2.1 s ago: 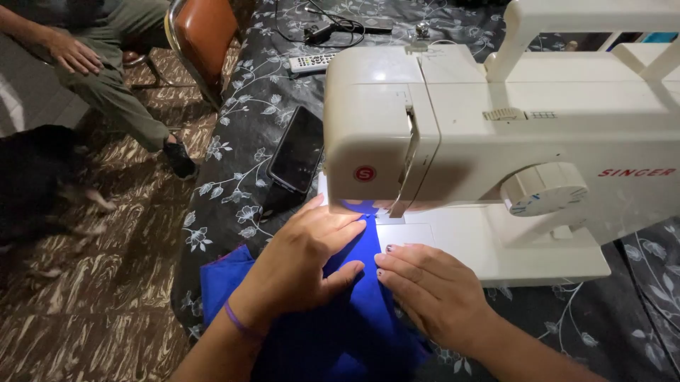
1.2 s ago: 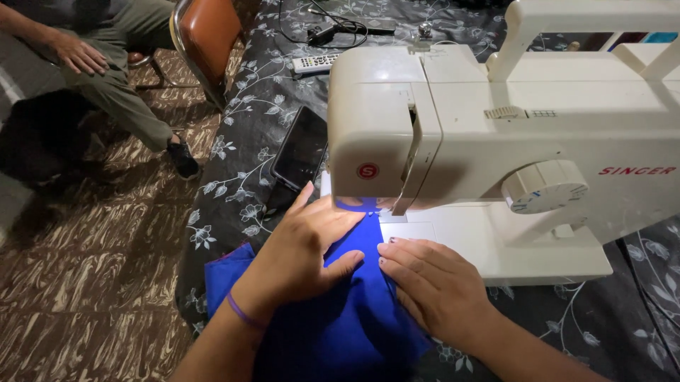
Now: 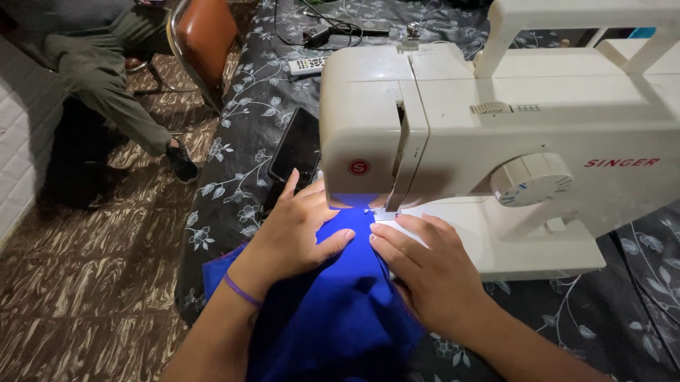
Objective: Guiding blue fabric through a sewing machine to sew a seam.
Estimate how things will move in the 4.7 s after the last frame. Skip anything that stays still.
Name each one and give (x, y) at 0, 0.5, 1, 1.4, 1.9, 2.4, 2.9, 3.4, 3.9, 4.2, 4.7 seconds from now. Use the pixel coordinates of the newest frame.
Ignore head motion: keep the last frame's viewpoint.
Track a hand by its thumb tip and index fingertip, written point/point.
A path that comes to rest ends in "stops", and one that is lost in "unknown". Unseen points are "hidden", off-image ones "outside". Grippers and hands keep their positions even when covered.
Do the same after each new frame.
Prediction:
blue fabric: (319, 295) (317, 293) (313, 291) (303, 290) (290, 295) (282, 283) (277, 276) stops
left hand: (351, 236)/(354, 216) (350, 235)/(358, 211) (287, 263)/(277, 218) (223, 291)/(200, 287) (188, 241)/(167, 227) (376, 289)/(379, 265) (371, 278)/(368, 267) (367, 284)/(386, 274) (363, 283)/(386, 279) (360, 280)/(377, 277) (362, 281)/(385, 275)
right hand: (385, 274)/(372, 240) (390, 274)/(372, 237) (407, 288)/(385, 263) (407, 303)/(389, 298) (395, 323)/(393, 317) (398, 340)/(390, 328) (382, 337)/(387, 331) (395, 316)/(376, 300) (388, 278)/(377, 259) stops

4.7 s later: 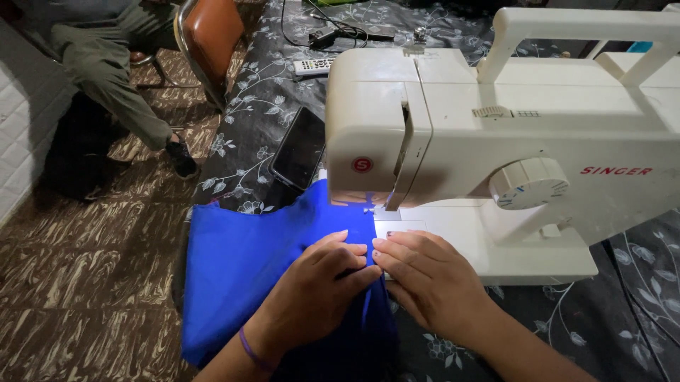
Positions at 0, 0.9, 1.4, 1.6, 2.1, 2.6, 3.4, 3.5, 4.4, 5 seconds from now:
blue fabric: (276, 273) (276, 267) (275, 261) (275, 260) (274, 260) (277, 255) (291, 274) (292, 275) (279, 257) (278, 254)
left hand: (358, 279)/(381, 274) (351, 266)/(372, 257) (343, 251)/(370, 247) (343, 245)/(372, 244) (346, 239)/(373, 241) (337, 240)/(370, 239) (343, 212)/(331, 205) (343, 212)/(322, 211) (372, 276)/(374, 267) (359, 277)/(378, 270)
right hand: (385, 280)/(373, 256) (380, 286)/(369, 242) (391, 281)/(372, 233) (390, 281)/(373, 229) (394, 280)/(376, 234) (372, 293)/(397, 298) (374, 293)/(397, 304) (375, 293)/(399, 305) (385, 318)/(404, 337) (385, 321)/(403, 334)

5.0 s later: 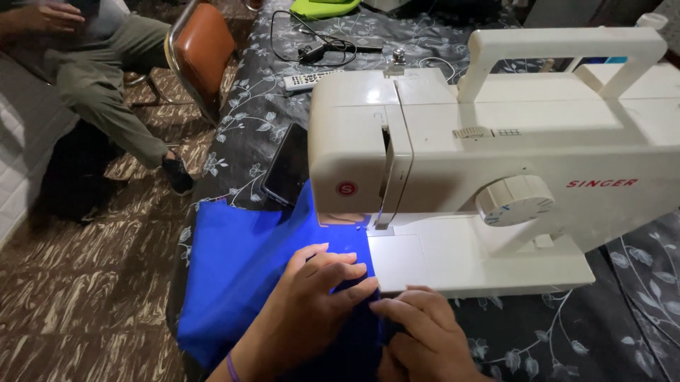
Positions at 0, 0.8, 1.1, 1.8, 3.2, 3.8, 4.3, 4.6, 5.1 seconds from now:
left hand: (354, 295)/(373, 287) (360, 298)/(378, 293) (357, 299)/(377, 295) (357, 317)/(374, 301) (354, 301)/(359, 294) stops
right hand: (381, 341)/(401, 353) (374, 347)/(384, 350) (386, 331)/(380, 335) (377, 292)/(372, 279) (376, 299)/(370, 288) (372, 302)/(366, 285) (370, 303)/(368, 288) (374, 310)/(366, 288) (377, 303)/(365, 286)

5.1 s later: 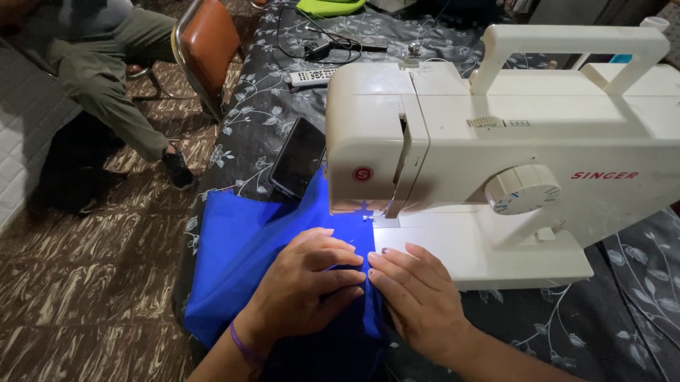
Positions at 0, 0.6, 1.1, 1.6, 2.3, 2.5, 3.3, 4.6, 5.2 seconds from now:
blue fabric: (273, 263) (272, 262) (271, 263) (270, 262) (271, 259) (270, 258) (271, 257) (281, 249) (283, 251)
left hand: (361, 287)/(364, 277) (363, 289)/(362, 282) (362, 288)/(365, 279) (358, 279)/(363, 273) (353, 275)/(362, 259) (350, 267)/(361, 255) (343, 253)/(358, 242) (364, 285)/(368, 278) (367, 283)/(381, 277)
right hand: (383, 291)/(371, 275) (381, 291)/(374, 279) (382, 291)/(373, 274) (379, 285)/(370, 264) (379, 281)/(371, 253) (378, 279)/(371, 249) (377, 280)/(372, 234) (383, 317)/(376, 306) (385, 309)/(375, 305)

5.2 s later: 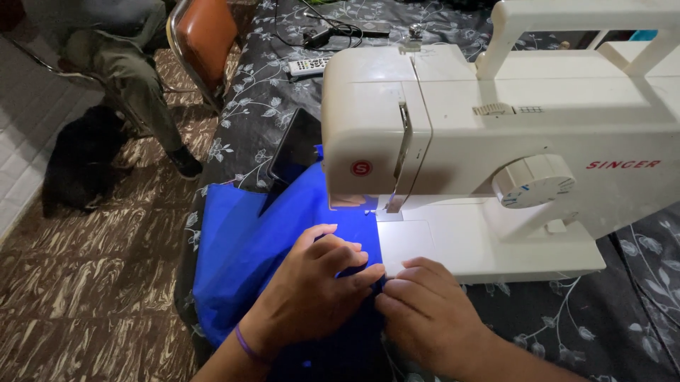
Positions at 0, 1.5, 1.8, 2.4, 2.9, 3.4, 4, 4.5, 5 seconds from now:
left hand: (368, 281)/(383, 275) (367, 287)/(373, 278) (368, 286)/(372, 277) (366, 283)/(370, 275) (363, 280)/(369, 262) (364, 276)/(368, 254) (365, 278)/(366, 241) (364, 277)/(365, 235) (353, 258)/(361, 227)
right hand: (386, 308)/(377, 303) (388, 296)/(382, 284) (389, 294)/(379, 282) (387, 301)/(374, 282) (386, 295)/(370, 271) (381, 286)/(369, 261) (378, 283)/(370, 252) (377, 273)/(371, 245) (380, 260)/(370, 241)

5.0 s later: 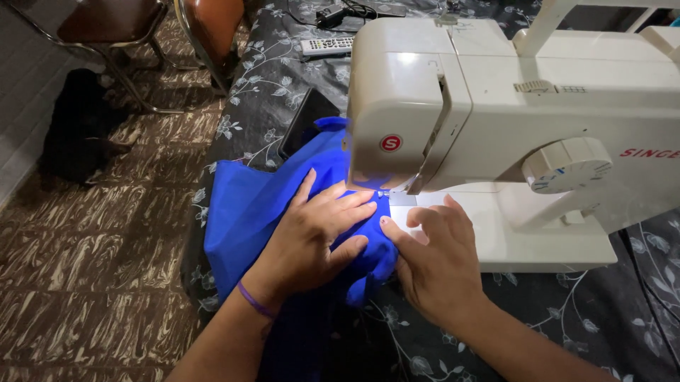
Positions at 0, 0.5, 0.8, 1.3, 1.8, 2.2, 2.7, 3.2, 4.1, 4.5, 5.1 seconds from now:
blue fabric: (284, 223) (280, 222) (281, 221) (294, 220) (302, 222) (306, 227) (305, 229) (303, 228) (302, 225) stops
left hand: (366, 242)/(375, 211) (359, 234)/(371, 201) (358, 233)/(369, 203) (379, 263)/(382, 249) (392, 280)/(393, 281) (401, 295)/(401, 299) (401, 291)/(405, 287) (395, 284)/(393, 293) (382, 278)/(376, 286) (371, 278)/(363, 293) (354, 269)/(372, 246)
right hand: (393, 246)/(384, 226) (398, 243)/(383, 216) (400, 252)/(380, 223) (395, 294)/(399, 294) (399, 309)/(399, 295) (403, 310)/(408, 297) (398, 306)/(400, 321) (397, 299)/(405, 289) (397, 303)/(393, 289) (395, 303)/(390, 284) (399, 296)/(391, 281)

